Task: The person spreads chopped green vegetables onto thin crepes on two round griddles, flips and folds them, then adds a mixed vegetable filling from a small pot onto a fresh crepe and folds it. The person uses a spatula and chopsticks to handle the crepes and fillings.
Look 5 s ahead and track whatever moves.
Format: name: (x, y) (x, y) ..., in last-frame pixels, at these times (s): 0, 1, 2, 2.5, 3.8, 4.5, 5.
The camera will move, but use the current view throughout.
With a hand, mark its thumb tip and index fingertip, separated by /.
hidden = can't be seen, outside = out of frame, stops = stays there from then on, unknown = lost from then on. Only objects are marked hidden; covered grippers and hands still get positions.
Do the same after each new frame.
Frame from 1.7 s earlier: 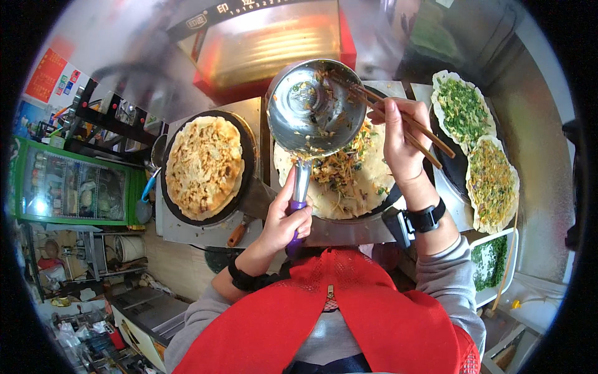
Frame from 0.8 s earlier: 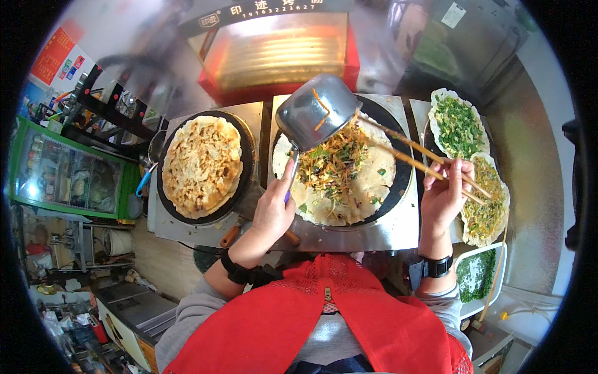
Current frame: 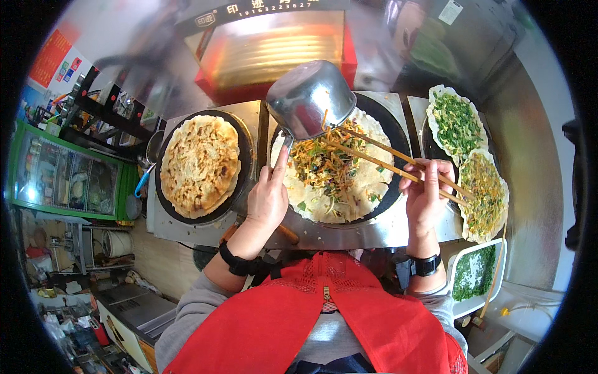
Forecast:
small steel pot with purple handle: (310, 101) (308, 100) (314, 105) (334, 109) (134, 238) (151, 199) (148, 196)
pair of wooden chopsticks: (397, 164) (393, 173) (369, 183) (396, 165) (357, 153) (343, 171) (384, 158)
mixed shredded vegetable filling: (327, 161) (331, 160) (342, 163) (337, 166) (324, 154) (319, 157) (328, 154)
left hand: (277, 185)/(283, 147) (279, 181)/(285, 143) (303, 197)/(290, 154) (310, 202)/(306, 164) (146, 256)/(148, 257) (151, 229)/(152, 229) (143, 203)/(131, 194)
right hand: (431, 165)/(425, 167) (402, 165)/(396, 166) (352, 192)/(355, 194) (416, 148)/(412, 151) (360, 144)/(357, 147) (350, 166)/(348, 168) (392, 151)/(389, 153)

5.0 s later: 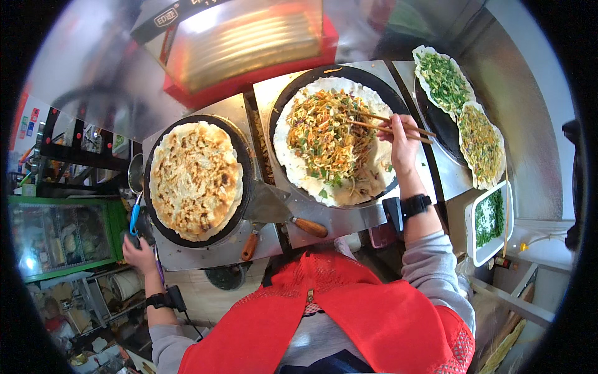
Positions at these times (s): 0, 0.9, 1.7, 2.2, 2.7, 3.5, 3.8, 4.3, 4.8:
pair of wooden chopsticks: (391, 127) (416, 149) (368, 119) (409, 160) (402, 169) (422, 122) (429, 150) (384, 129) (421, 119)
mixed shredded vegetable filling: (332, 135) (351, 134) (339, 135) (342, 136) stops
left hand: (141, 239)/(126, 234) (276, 128)/(272, 127) (266, 278)/(263, 270) (255, 294)/(250, 291) (254, 286)/(250, 283) (259, 287)/(254, 284) (259, 285)/(256, 282) (263, 287)/(258, 284) (268, 302)/(263, 300)
right hand: (397, 118)/(394, 121) (410, 141)/(406, 146) (378, 110)/(373, 115) (419, 153)/(414, 156) (415, 157)/(412, 161) (430, 112)/(425, 114) (441, 143)/(437, 146) (387, 123)/(384, 127) (435, 110)/(428, 112)

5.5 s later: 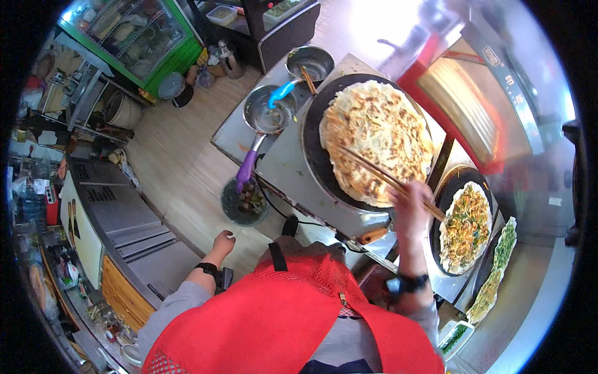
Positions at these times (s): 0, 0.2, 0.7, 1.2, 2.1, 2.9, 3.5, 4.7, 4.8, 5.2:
pair of wooden chopsticks: (392, 182) (300, 132) (271, 135) stops
metal spatula with light wooden handle: (385, 230) (385, 230) (385, 230) (406, 211) (474, 204) (370, 175) (370, 187) (393, 217) stops
metal spatula with dark wooden handle: (409, 234) (409, 234) (409, 234) (496, 239) (502, 230) (388, 202) (395, 205) (417, 259) stops
browned stuffed pancake: (377, 142) (377, 142) (377, 142) (377, 142) (377, 142) (381, 138) (383, 143) (387, 149) stops
left hand: (234, 239)/(231, 234) (241, 237)/(239, 229) (347, 248)/(361, 231) (400, 227)/(410, 209) (462, 220)/(464, 206) (339, 189)/(352, 170) (331, 199)/(351, 183) (330, 296)/(338, 296) (334, 301)/(343, 303) (352, 326)/(359, 329)
right hand: (414, 185)/(409, 185) (295, 122)/(292, 124) (408, 253)/(420, 241) (485, 261)/(489, 258) (494, 254)/(499, 252) (376, 208)/(390, 203) (384, 214)/(399, 207) (348, 363)/(355, 365) (345, 362)/(356, 365) (359, 372)/(360, 372)

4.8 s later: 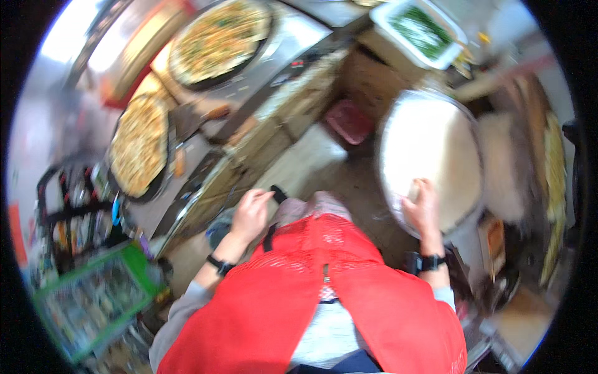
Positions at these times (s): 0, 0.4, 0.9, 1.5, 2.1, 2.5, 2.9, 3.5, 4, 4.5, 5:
metal spatula with light wooden handle: (181, 140) (181, 140) (181, 140) (181, 140) (181, 140) (181, 140) (181, 140) (172, 136) (186, 95) (194, 89) (191, 87)
metal spatula with dark wooden handle: (197, 118) (197, 118) (197, 118) (197, 118) (197, 118) (197, 118) (197, 118) (208, 78) (254, 24) (358, 29) (340, 53)
plain white crepe: (432, 161) (437, 162) (468, 130) (216, 24) (225, 45) (222, 41) (217, 41) stops
left hand: (263, 205)/(270, 195) (305, 190)/(315, 180) (367, 163)/(348, 117) (166, 74)/(164, 68) (220, 39)/(209, 26) (216, 85)/(205, 81) (200, 168)/(182, 162) (181, 159)/(174, 159) (181, 126)/(176, 120) (186, 119)/(181, 114) (184, 119)/(180, 114)
right hand: (403, 197)/(416, 181) (423, 184)/(424, 182) (532, 192)/(536, 183) outside (225, 57)/(231, 34) (217, 47)/(203, 35) (207, 75)/(188, 66) (255, 86)/(252, 77) (283, 42)/(282, 40) (338, 62)/(348, 64) (309, 66)/(322, 70)

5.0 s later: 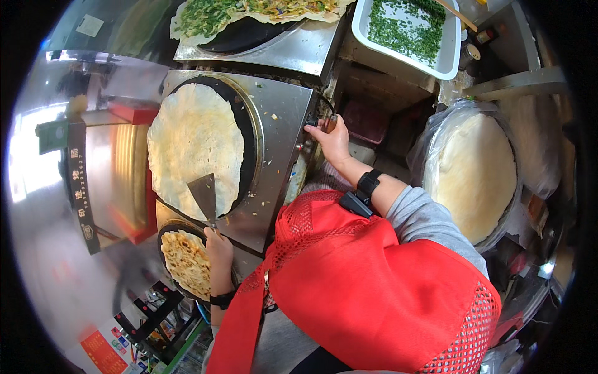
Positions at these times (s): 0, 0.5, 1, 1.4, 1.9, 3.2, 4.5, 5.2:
metal spatula with light wooden handle: (206, 201) (206, 200) (201, 204) (206, 221) (176, 175) (218, 168) (222, 192) (452, 210)
metal spatula with dark wooden handle: (334, 105) (333, 104) (248, 116) (231, 110) (226, 147) (245, 155) (228, 146) (520, 238)
left hand: (220, 233)/(213, 232) (220, 233)/(212, 231) (214, 236)/(207, 235) (221, 233)/(216, 231) (187, 199)/(186, 200) (231, 204)/(214, 191) (239, 226)/(222, 216) (428, 250)/(436, 236)
right hand: (306, 128)/(322, 122) (307, 128)/(322, 122) (294, 126)/(296, 121) (265, 116)/(260, 101) (270, 149)/(264, 135) (250, 157)/(254, 147) (270, 151)/(251, 144) (502, 267)/(504, 260)

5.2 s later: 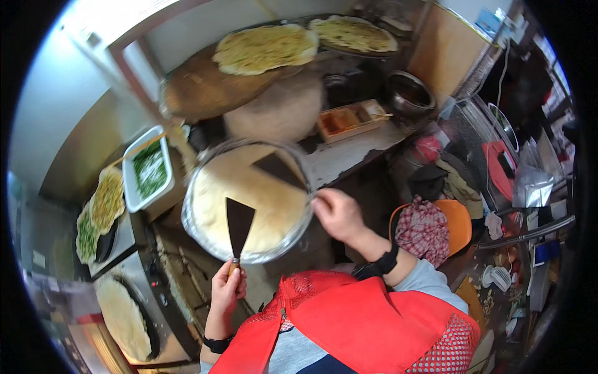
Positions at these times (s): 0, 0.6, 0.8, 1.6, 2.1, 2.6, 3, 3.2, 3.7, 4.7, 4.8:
metal spatula with light wooden handle: (238, 232) (354, 139) (372, 122) (194, 233) (163, 359) (142, 355) (153, 351) (151, 354) (114, 329) (105, 343) (105, 343)
metal spatula with dark wooden handle: (284, 173) (412, 91) (418, 90) (212, 208) (123, 321) (122, 318) (114, 282) (110, 290) (122, 263) (99, 303) (98, 304)
left hand: (237, 270)/(239, 258) (352, 163)/(347, 163) (368, 141)/(365, 144) (214, 260)/(218, 254) (181, 368)/(181, 365) (157, 354)/(158, 355) (172, 355)/(171, 356) (166, 360)/(163, 362) (132, 341)/(128, 341) (119, 340)/(121, 340) (119, 339)/(121, 340)
right hand: (314, 201)/(317, 194) (417, 103)/(417, 102) (424, 105)/(426, 102) (252, 218)/(246, 210) (130, 312)/(132, 307) (122, 294)/(119, 300) (119, 264)/(114, 265) (119, 279)/(114, 275) (134, 260)/(137, 260) (103, 282)/(95, 282) (102, 283)/(94, 283)

